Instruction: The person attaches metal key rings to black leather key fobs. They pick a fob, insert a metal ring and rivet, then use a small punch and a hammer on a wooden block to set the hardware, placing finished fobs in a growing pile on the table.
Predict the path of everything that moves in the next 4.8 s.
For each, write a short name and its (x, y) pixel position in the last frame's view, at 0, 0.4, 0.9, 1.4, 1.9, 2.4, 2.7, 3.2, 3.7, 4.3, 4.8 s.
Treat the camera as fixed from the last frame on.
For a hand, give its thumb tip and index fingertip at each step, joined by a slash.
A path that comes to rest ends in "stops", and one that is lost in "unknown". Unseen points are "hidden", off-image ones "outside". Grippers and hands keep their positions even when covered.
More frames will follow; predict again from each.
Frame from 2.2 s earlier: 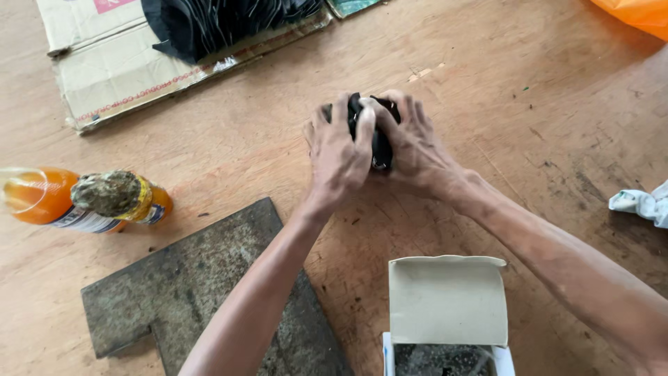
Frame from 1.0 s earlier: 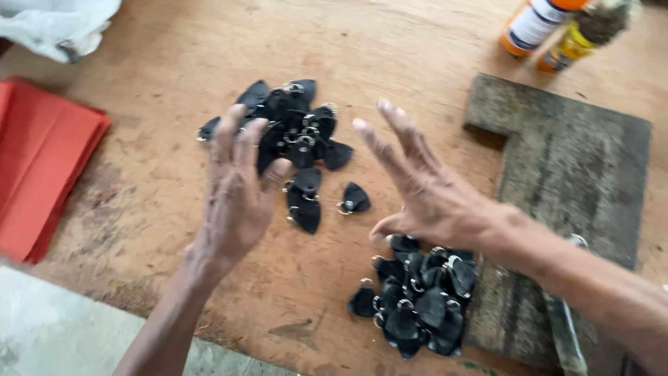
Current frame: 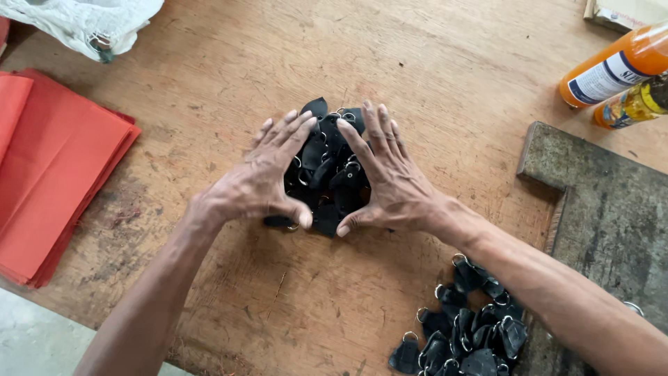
bunch of black leather key fobs: (326, 169) (337, 194) (401, 120) outside outside hidden hidden hidden hidden hidden hidden
black leather key fob: hidden (311, 112) (311, 112) (311, 112) (311, 112) (311, 112) (311, 112) (311, 112) (305, 144) (331, 174) (320, 175)
pair of black leather key fobs: hidden hidden (387, 223) (387, 223) (387, 223) (387, 223) (387, 223) (377, 220) (397, 219) (384, 223) (357, 207)
left hand: (319, 236)/(313, 110) (338, 211)/(335, 152) (425, 138)/(428, 78) outside outside outside (625, 239)/outside (335, 124)/(349, 86) (318, 165)/(322, 135) (328, 197)/(334, 161) (325, 189)/(328, 163)
right hand: (332, 242)/(335, 111) (337, 219)/(324, 145) (414, 145)/(436, 84) outside outside outside (601, 268)/(613, 202) (395, 253)/(353, 223) (391, 244)/(372, 218) (376, 229)/(368, 169) (345, 211)/(343, 160)

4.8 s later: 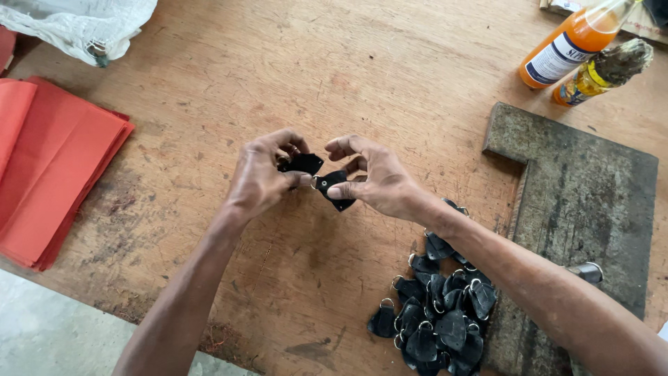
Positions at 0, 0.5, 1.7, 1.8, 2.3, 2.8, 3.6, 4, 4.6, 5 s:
black leather key fob: (303, 164) (418, 118) hidden hidden hidden hidden hidden hidden hidden hidden
pair of black leather key fobs: (296, 165) (411, 126) hidden hidden hidden hidden hidden hidden hidden hidden
pair of black leather key fobs: (336, 189) (443, 147) hidden hidden hidden hidden hidden hidden hidden hidden
bottle of orange liquid: (566, 50) (566, 50) (566, 50) (566, 50) (566, 50) (566, 50) (631, 101) (614, 122) stops
small yellow bottle with crusted top: (597, 75) (597, 75) (597, 75) (597, 75) (597, 75) (597, 75) (667, 116) (642, 137) stops
ball-peen hammer: (584, 278) (584, 278) (584, 278) (584, 278) (584, 278) (584, 278) (584, 278) (584, 278) (593, 328) (596, 332)
left hand: (308, 177)/(309, 152) (412, 130)/(422, 104) outside outside outside outside (663, 137)/(624, 68) outside/(480, 274) (481, 357)/(478, 302) (476, 286)/(477, 270)
right hand: (325, 194)/(322, 147) (426, 148)/(454, 95) outside outside outside (608, 85)/outside (647, 151)/outside (585, 347)/(600, 297) (562, 356)/(584, 326) (564, 360)/(586, 326)

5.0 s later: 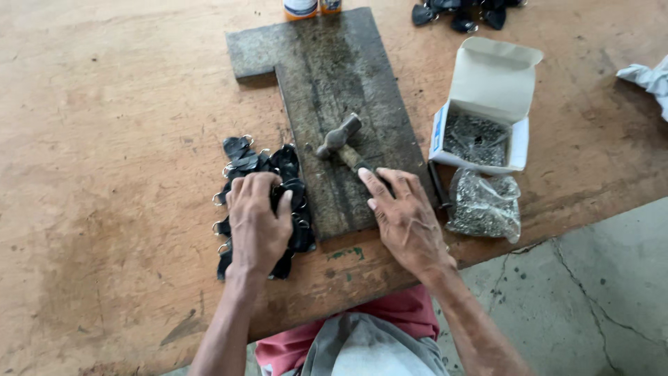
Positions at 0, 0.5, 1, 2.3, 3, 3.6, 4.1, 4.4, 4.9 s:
ball-peen hammer: (360, 167) (382, 188) (347, 177) stops
metal punch: (437, 184) (437, 184) (437, 184) (417, 182) (405, 161) stops
clear plastic bag of rivets: (484, 206) (484, 206) (478, 200) (491, 202) (451, 197) (448, 199) (451, 195) (452, 191) (459, 183)
black leather key fob: (280, 194) (307, 193) hidden (372, 204) (372, 204) (372, 205) (374, 219) (375, 216) (400, 219)
left hand: (288, 193)/(278, 181) (299, 197)/(299, 191) (353, 230)/(353, 220) (368, 207)/(370, 199) (368, 212)/(370, 205) (363, 218)/(362, 201) (365, 231)/(371, 216) (366, 221)/(361, 210) (375, 227)/(382, 219)
right hand: (372, 201)/(363, 168) (411, 216)/(413, 192) (467, 220)/(478, 208) (417, 198)/(431, 202) (476, 192)/(481, 175) (454, 209)/(454, 196) (456, 210)/(452, 198) (457, 212)/(459, 201) (466, 205)/(469, 197)

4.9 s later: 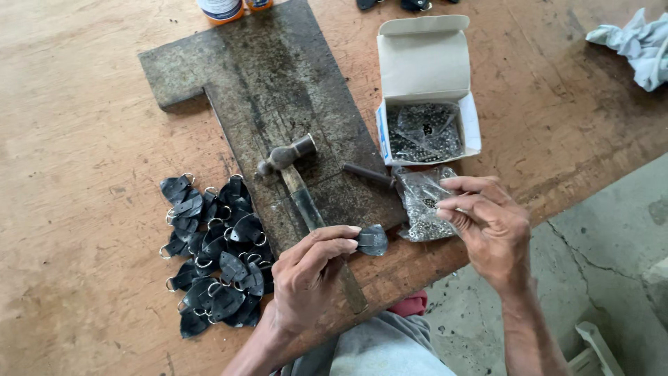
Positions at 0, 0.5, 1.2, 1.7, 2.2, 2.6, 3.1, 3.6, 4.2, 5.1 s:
open white cardboard box of rivets: (426, 108) (426, 108) (426, 108) (426, 108) (411, 106) stops
black leather key fob: (371, 240) (381, 252) (359, 245) (342, 226) (348, 206) (351, 191) (350, 190) (350, 190) (348, 187) (371, 209)
left hand: (346, 251)/(351, 245) (351, 267)/(367, 252) (339, 248)/(350, 227) (340, 232)/(331, 222) (343, 220)/(337, 215) (343, 209)/(345, 196) (342, 209)/(344, 199) (346, 209)/(346, 201) (346, 208)/(346, 201) (360, 227)/(353, 215)
right hand: (440, 211)/(442, 203) (395, 245)/(383, 237) (373, 253)/(357, 240) (390, 171)/(394, 150) (431, 138)/(429, 139) (421, 132)/(419, 133) (423, 123)/(420, 119) (361, 203)/(357, 195) (352, 201)/(348, 195) (371, 220)/(373, 200)

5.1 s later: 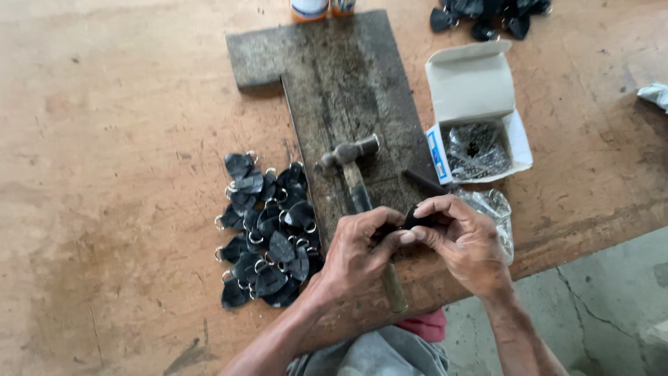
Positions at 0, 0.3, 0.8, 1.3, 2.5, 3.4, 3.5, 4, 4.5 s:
ball-peen hammer: (361, 204) (361, 204) (378, 199) (389, 179) (389, 186) stops
metal punch: (424, 183) (424, 183) (424, 183) (424, 183) (424, 183) (333, 156) (293, 194) (340, 232) (346, 238)
black leather key fob: (415, 218) (379, 198) (366, 186) (374, 212) (363, 227) (363, 227) (356, 232) (365, 247) (368, 248)
left hand: (407, 233)/(401, 221) (376, 208)/(368, 204) (362, 197)/(356, 189) (368, 206)/(369, 192) (363, 238)/(344, 238) (338, 173)/(333, 160) (307, 207)/(305, 181) (349, 244)/(347, 234) (355, 249)/(350, 237)
right hand: (415, 229)/(419, 210) (383, 246)/(398, 214) (388, 226)/(393, 201) (403, 216)/(402, 189) (401, 235)/(393, 229) (361, 250)/(370, 206) (355, 254)/(359, 204) (359, 268)/(361, 205) (363, 268)/(362, 206)

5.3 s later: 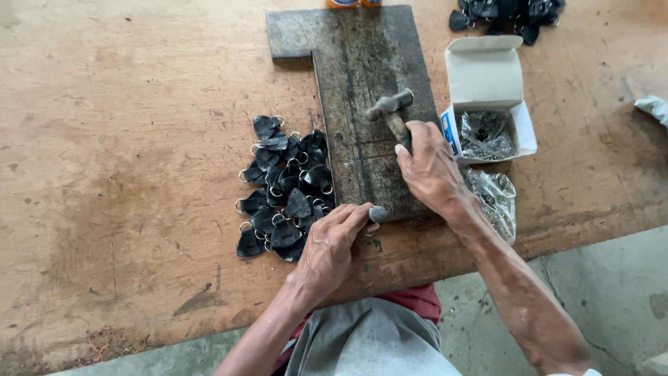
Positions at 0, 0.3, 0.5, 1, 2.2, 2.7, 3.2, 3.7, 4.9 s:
ball-peen hammer: (405, 138) (468, 201) (490, 227) (451, 227) (423, 164) (432, 170) (432, 159) (437, 170) (437, 170)
metal punch: (376, 215) (380, 215) (381, 216) (379, 216) (343, 153) (332, 88) (347, 164) (343, 185) hidden
black leather key fob: (372, 227) hidden hidden hidden (360, 179) (344, 103) stops
black leather key fob: hidden hidden hidden hidden hidden hidden hidden (381, 213) (380, 229)
left hand: (364, 231)/(374, 205) (375, 225)/(377, 208) (373, 223)/(378, 206) (375, 225)/(376, 214) (354, 170)/(342, 160) (316, 110)/(318, 112) (351, 153)/(343, 162) (362, 209)/(352, 184) (356, 228)/(393, 218)
right hand: (395, 142)/(404, 128) (454, 208)/(449, 194) (484, 247)/(478, 243) (445, 245)/(432, 220) (396, 176)/(393, 142) (420, 176)/(399, 142) (414, 156)/(403, 124) (389, 227)/(381, 201) (474, 210)/(475, 205)

